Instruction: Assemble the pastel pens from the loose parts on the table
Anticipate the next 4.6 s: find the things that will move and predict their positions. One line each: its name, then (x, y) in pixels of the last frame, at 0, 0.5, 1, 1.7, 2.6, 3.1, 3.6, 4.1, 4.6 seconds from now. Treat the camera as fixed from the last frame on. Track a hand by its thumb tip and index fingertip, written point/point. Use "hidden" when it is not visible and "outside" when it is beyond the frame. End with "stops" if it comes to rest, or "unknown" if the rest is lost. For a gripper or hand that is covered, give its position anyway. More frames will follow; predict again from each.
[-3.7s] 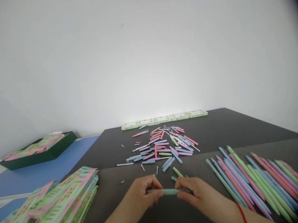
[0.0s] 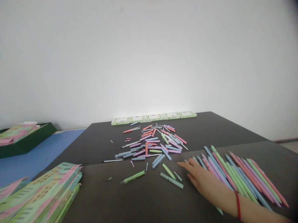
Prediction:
mint green pen barrel: (172, 180) (172, 180) (172, 180) (172, 180) (172, 180) (172, 180) (172, 180) (172, 180) (166, 186)
mint green tapered pen tip section: hidden hidden (158, 200) (145, 179) (159, 195) (156, 196) (158, 197) (161, 202) (161, 202)
small mint green pen clicker: (178, 176) (178, 176) (178, 176) hidden (172, 180) (168, 190) (177, 186) stops
lime green tapered pen tip section: (169, 172) (169, 172) (169, 172) (166, 175) (160, 181) (160, 181) (160, 181) (161, 179) (167, 168)
right hand: (192, 174)/(178, 164) (203, 170)/(192, 163) (188, 174)/(177, 167) (176, 187)/(171, 183) (177, 177)/(176, 181) (178, 193)/(176, 194) (185, 185)/(183, 189) stops

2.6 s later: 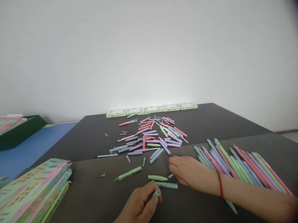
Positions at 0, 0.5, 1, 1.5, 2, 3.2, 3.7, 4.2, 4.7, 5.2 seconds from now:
mint green pen barrel: (166, 185) (166, 185) (166, 185) (166, 185) (165, 188) (155, 193) (156, 192) (157, 191) (158, 191) (142, 172)
mint green tapered pen tip section: (156, 195) (153, 198) (155, 194) (146, 184) stops
small mint green pen clicker: (171, 176) (167, 189) (176, 182) (177, 182) (176, 182) (170, 193) (169, 182) (168, 183) (167, 186) (170, 181)
lime green tapered pen tip section: (158, 178) (158, 178) (158, 178) (159, 175) (166, 162) stops
left hand: (159, 195)/(160, 207) (156, 200)/(163, 198) (153, 198)/(158, 197) (157, 192)/(161, 184) (155, 192)/(158, 190) (156, 197)/(161, 195) unknown
right hand: (177, 173)/(175, 176) (178, 192)/(175, 194) (185, 181)/(182, 185) (185, 182)/(181, 185) (184, 181)/(183, 186) (171, 184)/(173, 189) (175, 177)/(176, 181) (178, 183)/(174, 184) (175, 185)/(172, 188) (177, 184)/(175, 187)

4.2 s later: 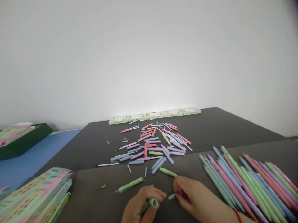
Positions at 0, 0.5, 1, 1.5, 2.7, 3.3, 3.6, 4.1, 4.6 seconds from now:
mint green pen barrel: (160, 208) (158, 210) (140, 185) (142, 189) (165, 217) (146, 189) (149, 193) (148, 194) (166, 210)
small mint green pen clicker: (172, 196) (172, 199) (174, 194) (174, 189) hidden (166, 207) (166, 197) (170, 195) (174, 205)
right hand: (184, 196)/(179, 198) (179, 199)/(176, 202) (182, 198)/(180, 201) (179, 195)/(178, 198) (168, 207)/(156, 214) (168, 204)/(167, 216) (169, 198)/(169, 206) (177, 194)/(173, 200) (184, 204)/(180, 213)

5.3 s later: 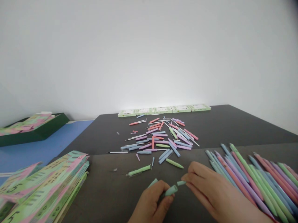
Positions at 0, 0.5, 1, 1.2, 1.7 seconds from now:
mint green pen barrel: (169, 192) (173, 196) (176, 202) (174, 202) (173, 199)
small mint green pen clicker: (181, 183) (183, 185) (182, 195) (181, 197) hidden
left hand: (171, 197)/(172, 200) (177, 204)/(180, 207) (182, 211)/(184, 214) (181, 211)/(182, 214) (180, 208)/(182, 216)
right hand: (191, 186)/(187, 196) (178, 191)/(174, 195) (184, 202)/(180, 202) (184, 199)/(181, 206) (184, 184)/(177, 183)

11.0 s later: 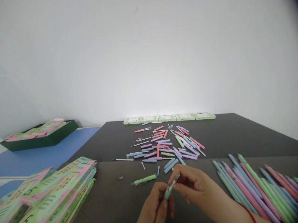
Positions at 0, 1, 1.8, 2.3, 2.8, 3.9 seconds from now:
mint green pen barrel: (167, 195) (149, 186) hidden hidden (173, 178) (173, 188)
mint green tapered pen tip section: hidden (152, 204) (190, 153) (189, 160) (191, 158) (181, 175)
white ink refill: (172, 185) (149, 171) (166, 168) (176, 174) (175, 172) hidden
small metal pen spring: (177, 177) (150, 162) (168, 163) hidden hidden hidden
left hand: (168, 200)/(173, 199) (149, 175)/(154, 188) (169, 173)/(167, 183) (178, 179)/(176, 190) (176, 179)/(176, 191) (170, 187)/(175, 184)
right hand: (173, 186)/(172, 187) (161, 209)/(156, 203) (189, 152)/(190, 158) (188, 161)/(188, 163) (189, 159)/(189, 161) (179, 184)/(179, 184)

